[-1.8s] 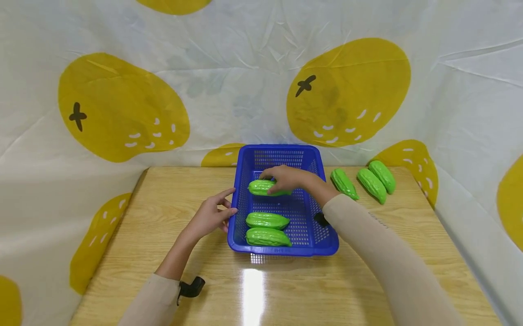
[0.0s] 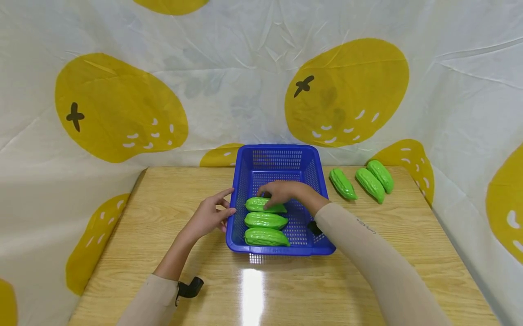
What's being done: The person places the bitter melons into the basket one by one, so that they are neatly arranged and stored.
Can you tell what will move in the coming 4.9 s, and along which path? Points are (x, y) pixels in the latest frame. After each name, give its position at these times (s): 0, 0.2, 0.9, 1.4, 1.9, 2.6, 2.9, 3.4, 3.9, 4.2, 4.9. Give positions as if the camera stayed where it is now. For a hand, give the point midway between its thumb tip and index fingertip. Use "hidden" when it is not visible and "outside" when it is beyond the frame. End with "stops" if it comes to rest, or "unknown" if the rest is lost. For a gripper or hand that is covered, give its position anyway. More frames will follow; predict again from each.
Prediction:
right hand: (265, 205) (265, 205) (266, 199) (272, 184) (296, 161) (338, 164) (346, 168) (344, 177) stops

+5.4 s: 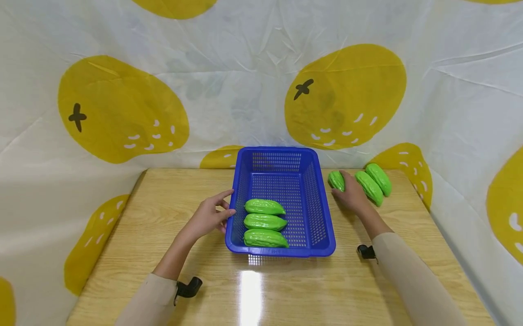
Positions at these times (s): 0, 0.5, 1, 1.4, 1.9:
green bitter melon: (339, 183) (347, 173) (349, 160) (341, 152) (320, 145)
right hand: (343, 180) (352, 170) (355, 156) (346, 148) (323, 143)

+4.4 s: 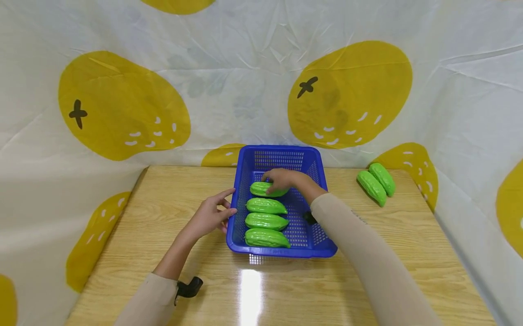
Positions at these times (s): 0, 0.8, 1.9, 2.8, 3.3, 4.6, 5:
right hand: (269, 189) (267, 191) (267, 187) (313, 146) (356, 153) (374, 181) (373, 183)

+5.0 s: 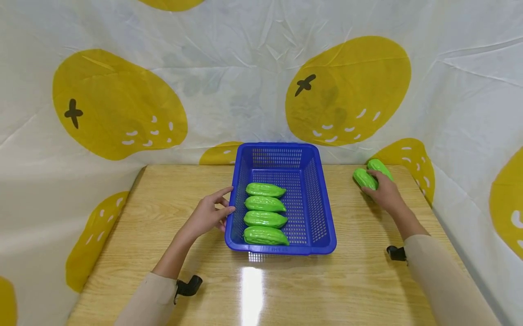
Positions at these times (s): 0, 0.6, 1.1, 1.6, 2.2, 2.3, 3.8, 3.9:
green bitter melon: (367, 180) (365, 182) (367, 181) (366, 171) (358, 156) (355, 154) (301, 149) (296, 149)
right hand: (372, 179) (371, 182) (373, 179) (371, 170) (363, 154) (361, 153) (307, 147) (302, 148)

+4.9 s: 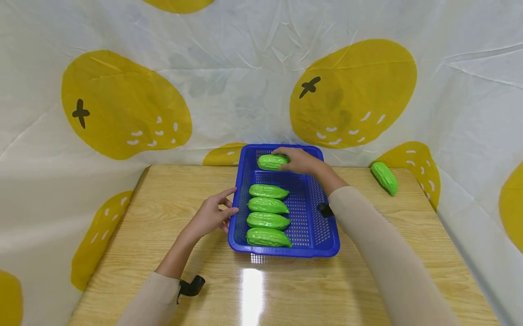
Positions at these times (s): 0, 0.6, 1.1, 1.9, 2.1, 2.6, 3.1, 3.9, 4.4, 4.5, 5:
green bitter melon: (275, 163) (270, 172) (269, 179) stops
right hand: (280, 162) (275, 171) (274, 179) (273, 176) (274, 173) (276, 161) (291, 144) (355, 152) (383, 158) (388, 159) (399, 170)

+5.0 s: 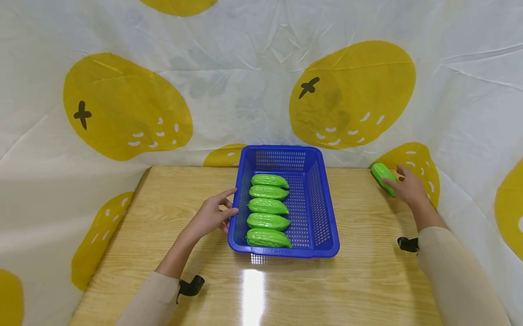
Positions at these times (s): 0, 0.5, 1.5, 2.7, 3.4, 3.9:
green bitter melon: (384, 177) (384, 177) (387, 176) (351, 163) (321, 147) (295, 141)
right hand: (399, 171) (395, 176) (397, 176) (359, 164) (330, 148) (304, 142)

